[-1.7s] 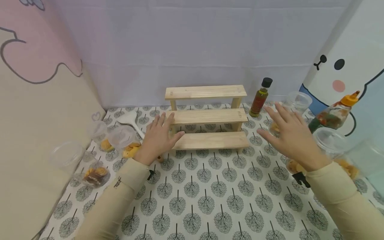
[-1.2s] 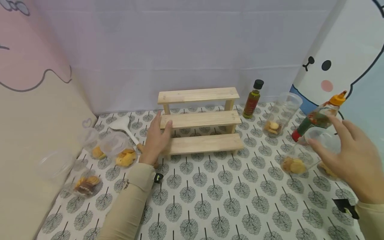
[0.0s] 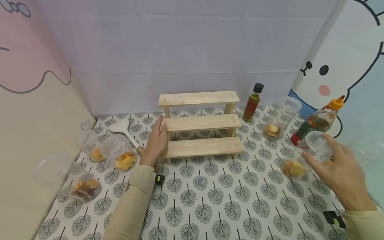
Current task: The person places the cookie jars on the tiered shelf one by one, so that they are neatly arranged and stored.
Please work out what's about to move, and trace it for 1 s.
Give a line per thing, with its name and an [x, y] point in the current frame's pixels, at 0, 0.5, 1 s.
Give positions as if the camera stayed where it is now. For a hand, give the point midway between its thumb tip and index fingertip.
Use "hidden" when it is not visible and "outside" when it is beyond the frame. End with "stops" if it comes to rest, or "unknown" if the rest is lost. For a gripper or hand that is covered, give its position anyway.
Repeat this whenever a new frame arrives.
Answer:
clear jar of round cookies: [306, 157] [295, 143] [264, 105]
right hand: [313, 144] [303, 129] [270, 87]

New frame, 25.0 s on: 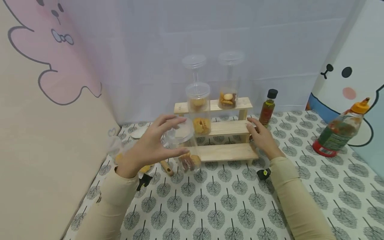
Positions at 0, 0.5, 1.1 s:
clear jar of chocolate cookies: [185, 147] [228, 131] hidden
left hand: [185, 136] [234, 118] unknown

